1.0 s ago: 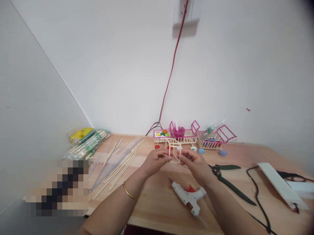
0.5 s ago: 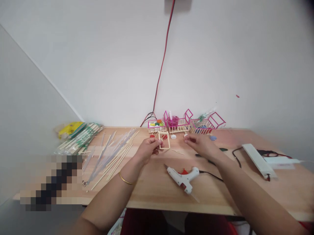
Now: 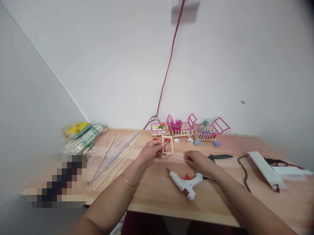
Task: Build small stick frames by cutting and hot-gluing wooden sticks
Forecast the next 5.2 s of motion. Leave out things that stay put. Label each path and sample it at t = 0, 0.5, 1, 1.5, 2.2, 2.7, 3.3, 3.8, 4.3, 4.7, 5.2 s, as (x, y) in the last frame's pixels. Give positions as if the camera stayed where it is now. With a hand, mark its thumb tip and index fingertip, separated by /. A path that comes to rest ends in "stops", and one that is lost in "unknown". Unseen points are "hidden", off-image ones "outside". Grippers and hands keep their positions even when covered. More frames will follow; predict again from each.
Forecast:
wooden stick frame: (167, 145) (168, 145) (167, 142) (169, 143) (169, 144) (169, 143) (168, 142) (168, 142) (169, 141) (162, 136) (165, 139)
white hot glue gun: (186, 185) (183, 186) (212, 167) (191, 150) (188, 150) (188, 150) (195, 149) (196, 149) (195, 148) (184, 169) (179, 182)
left hand: (166, 144)/(166, 146) (166, 144)/(166, 147) (166, 145)/(167, 147) (168, 146)/(169, 149) (169, 147)/(170, 148) (169, 147)/(170, 148) (167, 145)/(168, 148) (167, 145)/(168, 148) (167, 146)/(168, 148) (161, 140)/(163, 140) (164, 142)/(165, 143)
right hand: (189, 160)/(188, 163) (202, 189)/(184, 178) (203, 170)/(200, 168) (182, 153)/(185, 156) (180, 154)/(184, 157) (179, 153)/(182, 154) (186, 151)/(187, 152) (187, 151)/(187, 149) (187, 150)/(188, 149) (186, 174)/(186, 168) (190, 167)/(188, 167)

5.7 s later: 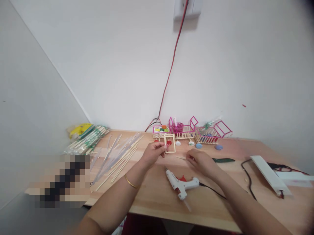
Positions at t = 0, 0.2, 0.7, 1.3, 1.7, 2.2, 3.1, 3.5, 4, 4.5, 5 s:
wooden stick frame: (169, 144) (171, 146) (172, 147) (172, 147) (173, 147) (173, 146) (174, 142) (175, 142) (176, 144) (169, 140) (168, 142)
short wooden stick: (182, 159) (183, 145) (173, 145) (174, 145) (173, 144) (174, 143) (179, 145) (181, 146) (178, 145) (169, 136) (168, 139)
short wooden stick: (179, 154) (179, 154) (179, 154) (179, 154) (179, 154) (179, 154) (179, 154) (179, 154) (179, 154) (179, 157) (180, 161)
left hand: (168, 146)/(169, 149) (170, 148)/(171, 152) (172, 151)/(173, 152) (172, 151)/(173, 153) (171, 149)/(172, 151) (171, 150)/(173, 152) (175, 155)/(177, 156) (176, 157)/(178, 157) (175, 154)/(176, 156) (167, 146)/(168, 149) (166, 145)/(166, 148)
right hand: (188, 157)/(188, 159) (187, 146)/(185, 147) (176, 144)/(177, 146) (175, 144)/(175, 145) (186, 142)/(185, 143) (178, 148)/(182, 155) (183, 148)/(181, 144) (184, 148)/(182, 147) (187, 145)/(184, 145) (184, 158)/(185, 161) (184, 161)/(185, 163)

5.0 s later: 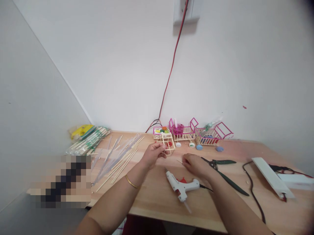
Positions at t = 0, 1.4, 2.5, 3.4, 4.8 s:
white hot glue gun: (182, 186) (195, 162) (189, 157) (197, 156) (176, 184)
left hand: (166, 146)/(166, 149) (169, 149)/(169, 152) (170, 151)/(171, 153) (169, 148)/(169, 152) (164, 144)/(165, 147)
right hand: (184, 163)/(185, 165) (188, 167)/(189, 166) (180, 160)/(186, 163) (188, 159)/(191, 161) (187, 180)/(180, 171)

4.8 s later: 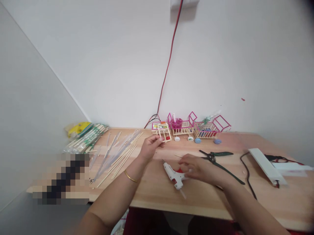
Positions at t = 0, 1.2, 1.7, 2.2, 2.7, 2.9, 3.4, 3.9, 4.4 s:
wooden stick frame: (163, 133) (173, 140) (173, 140) (173, 139) (174, 141) (175, 142) (176, 142) (168, 138) (177, 137)
short wooden stick: (164, 130) (175, 138) (175, 138) (173, 137) (175, 138) (176, 139) (176, 140) (167, 136) hidden
short wooden stick: (178, 156) (175, 143) (175, 143) (174, 141) (175, 142) (176, 143) (177, 144) (169, 142) hidden
left hand: (163, 139)/(163, 141) (172, 148)/(173, 151) (173, 148)/(173, 152) (172, 146)/(171, 150) (173, 147)/(172, 151) (174, 148)/(173, 152) (174, 150)/(174, 153) (164, 140)/(167, 143) (169, 145)/(171, 143)
right hand: (186, 172)/(179, 164) (179, 144)/(178, 145) (178, 144)/(178, 146) (184, 142)/(181, 141) (182, 143)/(179, 144) (182, 143)/(181, 145) (183, 144)/(183, 148) (178, 150)/(176, 144) (184, 142)/(183, 144)

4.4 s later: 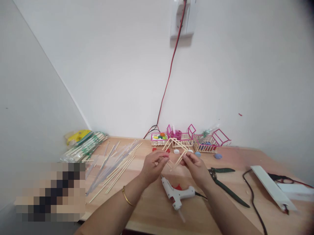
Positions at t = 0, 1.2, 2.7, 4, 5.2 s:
wooden stick frame: (176, 151) (171, 167) (170, 171) (171, 153) (172, 164)
left hand: (167, 159)/(169, 156) (162, 154)/(166, 148) (164, 155)/(167, 151) (162, 150)/(165, 153) (168, 158)/(168, 162)
right hand: (183, 156)/(182, 159) (179, 164)/(178, 166) (176, 168)/(175, 169) (178, 162)/(178, 165) (180, 163)/(180, 163)

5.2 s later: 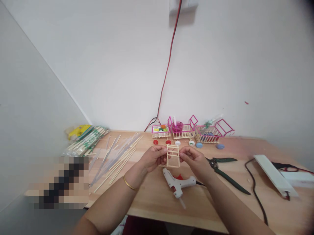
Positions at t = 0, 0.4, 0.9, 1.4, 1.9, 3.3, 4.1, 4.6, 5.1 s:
wooden stick frame: (173, 156) (173, 158) (173, 157) (173, 156) (173, 155) (171, 157) (174, 146) (163, 141) (168, 146)
left hand: (168, 149)/(168, 154) (168, 152)/(167, 155) (168, 152)/(166, 156) (169, 153)/(170, 156) (169, 153)/(168, 156) (167, 148)/(168, 152) (169, 150)/(172, 151) (159, 142)/(161, 142) (166, 148)/(168, 147)
right hand: (180, 154)/(181, 154) (180, 155)/(180, 155) (179, 154)/(179, 155) (180, 152)/(180, 154) (181, 153)/(180, 152) (178, 154)/(177, 154) (183, 149)/(180, 147) (192, 144)/(191, 144) (186, 148)/(185, 148)

